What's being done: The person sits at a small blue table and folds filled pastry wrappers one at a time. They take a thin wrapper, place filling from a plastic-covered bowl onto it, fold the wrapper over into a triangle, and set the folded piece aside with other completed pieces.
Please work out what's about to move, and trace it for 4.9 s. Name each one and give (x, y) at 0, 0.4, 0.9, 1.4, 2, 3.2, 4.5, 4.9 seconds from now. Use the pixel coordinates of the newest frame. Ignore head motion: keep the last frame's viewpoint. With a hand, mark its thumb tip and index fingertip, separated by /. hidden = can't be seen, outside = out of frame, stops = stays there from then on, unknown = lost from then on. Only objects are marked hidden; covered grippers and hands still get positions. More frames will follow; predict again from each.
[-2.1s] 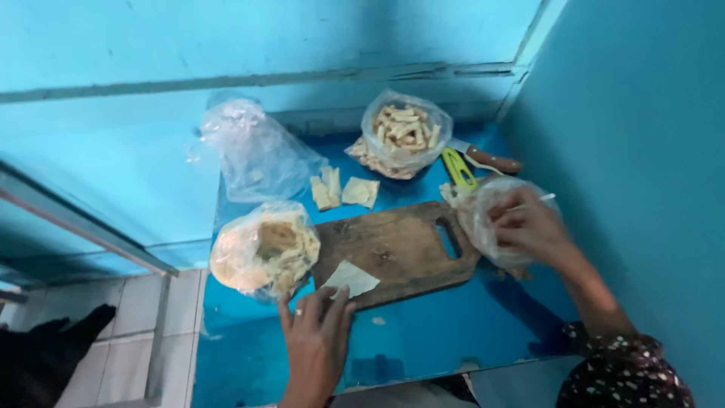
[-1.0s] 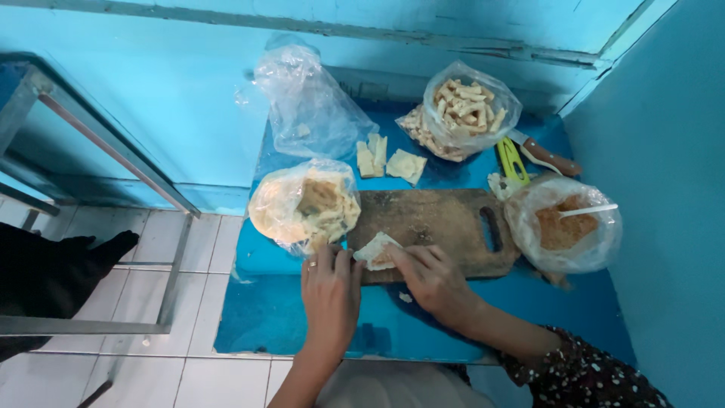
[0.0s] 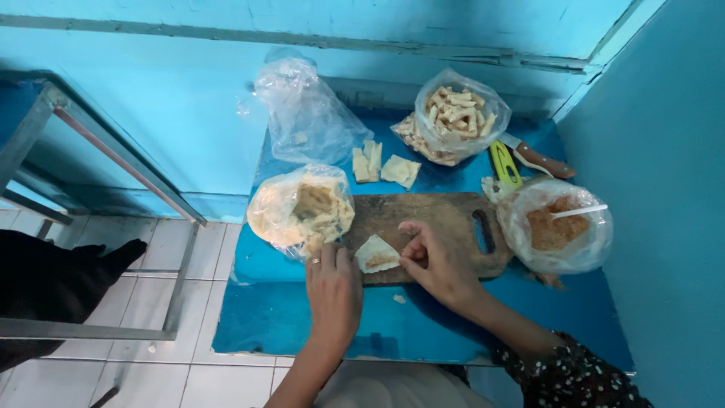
thin pale pastry wrapper: (377, 255) (426, 271) (442, 276) (432, 297) (421, 296) (467, 314) hidden hidden
creased yellowish pastry wrapper: (400, 171) (400, 171) (400, 171) (400, 171) (400, 171) (400, 171) (400, 171) (489, 263)
left hand: (353, 260)/(351, 256) (412, 278)/(412, 268) (436, 290)/(436, 280) (423, 306)/(421, 299) (417, 313)/(416, 306) (456, 325)/(457, 315) (432, 378)/(429, 362) (428, 387)/(423, 367)
right hand: (401, 260)/(403, 226) (441, 276)/(444, 240) (449, 287)/(450, 260) (437, 311)/(437, 288) (431, 311)/(429, 289) (473, 323)/(473, 301) (618, 239)/(633, 206) (501, 256)/(478, 228)

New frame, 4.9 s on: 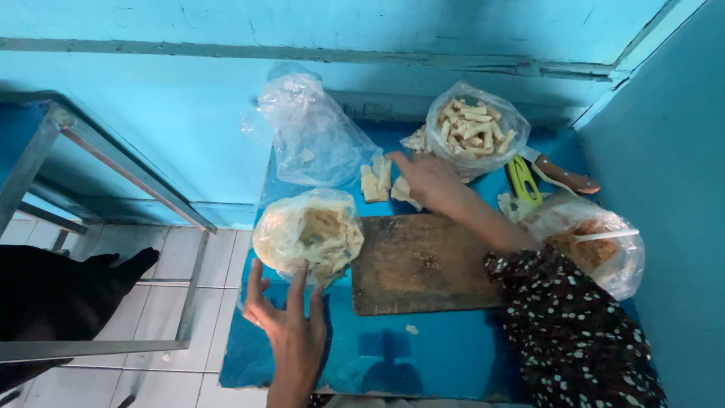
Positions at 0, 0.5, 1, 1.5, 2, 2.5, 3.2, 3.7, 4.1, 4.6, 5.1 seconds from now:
creased yellowish pastry wrapper: (404, 192) (381, 274) (418, 286) (461, 340) (434, 309) (308, 254) (413, 160) (322, 120) stops
thin pale pastry wrapper: hidden (400, 197) (400, 197) (400, 197) (400, 197) (400, 197) (400, 197) (361, 141) (335, 149) (340, 232) (317, 250)
left hand: (317, 291)/(306, 266) (304, 293)/(290, 265) (299, 291)/(284, 267) (344, 339)/(329, 286) (283, 292)/(309, 248) (236, 176)/(225, 123) (231, 179)/(233, 138) (254, 216)/(256, 173) (287, 205)/(283, 167) (315, 235)/(318, 225) (302, 270)/(315, 264)
right hand: (414, 183)/(392, 154) (397, 280)/(388, 271) (417, 296)/(408, 286) (489, 346)/(471, 332) (452, 302)/(458, 289) (316, 260)/(331, 250) (420, 147)/(429, 132) (374, 120)/(353, 96) (357, 165)/(361, 147) (384, 242)/(371, 212) (354, 243)/(344, 194)

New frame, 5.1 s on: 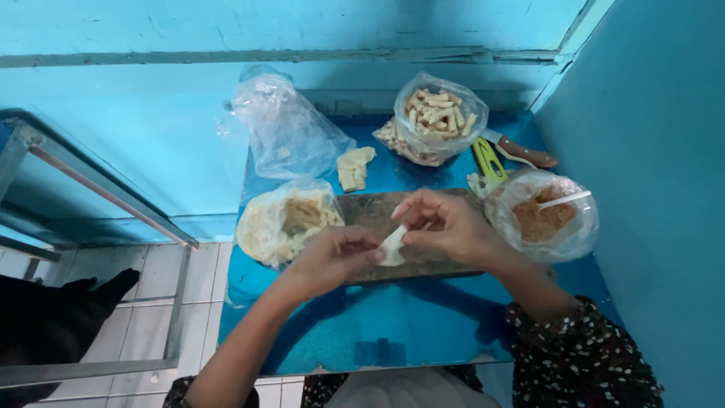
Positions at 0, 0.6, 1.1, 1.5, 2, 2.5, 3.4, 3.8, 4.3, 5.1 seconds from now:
thin pale pastry wrapper: (392, 246) (370, 244) (364, 246) (360, 258) (360, 252) (337, 236) (311, 222) (318, 226) (323, 226) (308, 211)
left hand: (383, 258)/(386, 255) (353, 247)/(359, 222) (371, 286)/(367, 262) (368, 295)/(367, 266) (368, 300)/(366, 271) (336, 279)/(341, 252) (285, 249)/(294, 221) (293, 242)/(288, 231) (291, 251)/(293, 241) (280, 228)/(279, 216)
right hand: (406, 242)/(397, 217) (394, 249)/(394, 236) (419, 223)/(385, 203) (315, 222)/(306, 217) (377, 256)/(351, 242) (406, 224)/(396, 193) (498, 204)/(504, 176) (351, 223)/(357, 181) (358, 242)/(333, 216) (496, 204)/(497, 173)

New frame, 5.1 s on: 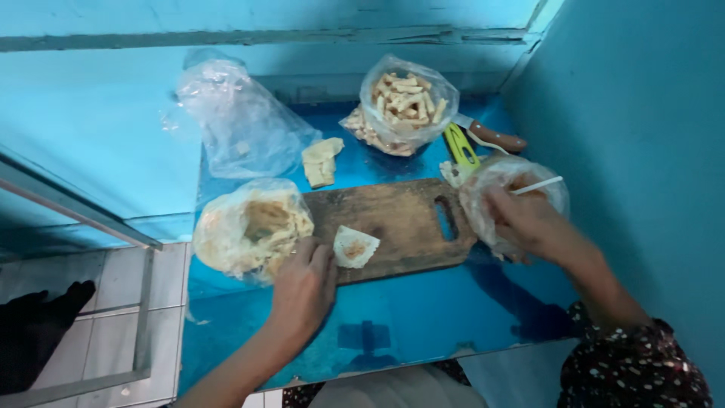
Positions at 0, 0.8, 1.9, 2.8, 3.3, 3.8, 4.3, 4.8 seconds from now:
thin pale pastry wrapper: (355, 247) (361, 243) (361, 243) (359, 241) (359, 239) (354, 239) (346, 235) (339, 228)
left hand: (333, 263)/(331, 253) (341, 272)/(340, 261) (329, 265)/(329, 249) (337, 252)/(343, 228) (346, 249)/(351, 230) (340, 251)/(333, 245) (334, 268)/(342, 247) (342, 261)/(334, 248)
right hand: (496, 226)/(496, 202) (373, 261)/(361, 248) (383, 245)/(392, 235) (382, 235)/(383, 218) (375, 236)/(377, 213) (373, 236)/(375, 214) (361, 249)/(361, 227) (354, 245)/(350, 226)

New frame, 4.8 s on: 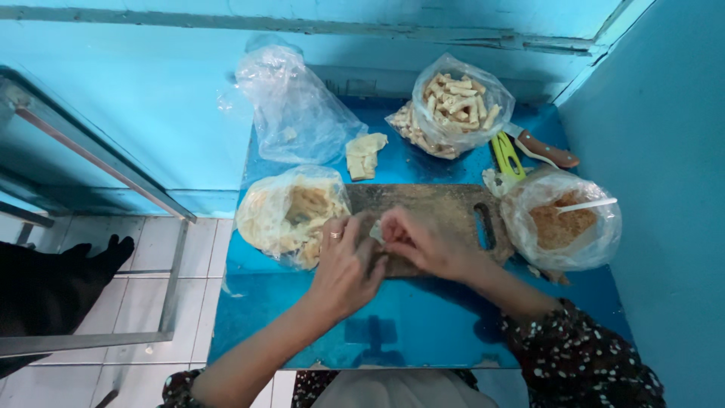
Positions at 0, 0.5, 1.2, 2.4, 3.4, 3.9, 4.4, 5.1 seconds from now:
thin pale pastry wrapper: (378, 232) (374, 230) (373, 226) (371, 218) (369, 220) (367, 222) (370, 233) (367, 240)
left hand: (379, 263)/(373, 250) (371, 252)/(371, 241) (368, 240)/(367, 231) (338, 202)/(337, 174) (372, 240)/(369, 206) (359, 241)/(356, 201) (360, 245)/(361, 235) (356, 250)/(358, 241)
right hand: (390, 250)/(389, 232) (385, 246)/(389, 237) (383, 239)/(385, 226) (368, 194)/(373, 173) (379, 227)/(377, 192) (379, 235)/(376, 194) (387, 224)/(377, 195) (378, 235)/(370, 202)

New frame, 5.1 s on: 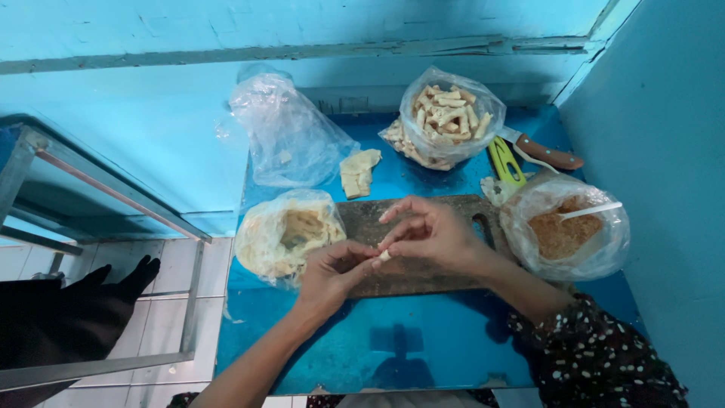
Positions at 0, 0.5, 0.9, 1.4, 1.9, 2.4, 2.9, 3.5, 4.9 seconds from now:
creased yellowish pastry wrapper: (359, 167) (359, 167) (359, 167) (385, 143) (393, 284) (396, 293) (360, 282) (369, 270) (363, 279)
torn folded pastry wrapper: (356, 187) (356, 187) (356, 187) (380, 164) (371, 161) stops
left hand: (375, 265)/(376, 257) (379, 253)/(372, 223) (328, 301)/(302, 245) (288, 300)/(266, 262) (373, 264)/(382, 261) (390, 307)/(389, 273) (345, 279)/(363, 261) (342, 287)/(366, 269) (355, 291)/(360, 257)
right hand: (394, 252)/(385, 223) (393, 253)/(384, 213) (429, 126)/(428, 100) (399, 141)/(397, 110) (405, 267)/(391, 235) (409, 289)/(397, 219) (378, 290)/(368, 226) (392, 273)/(385, 249) (391, 274)/(389, 241)

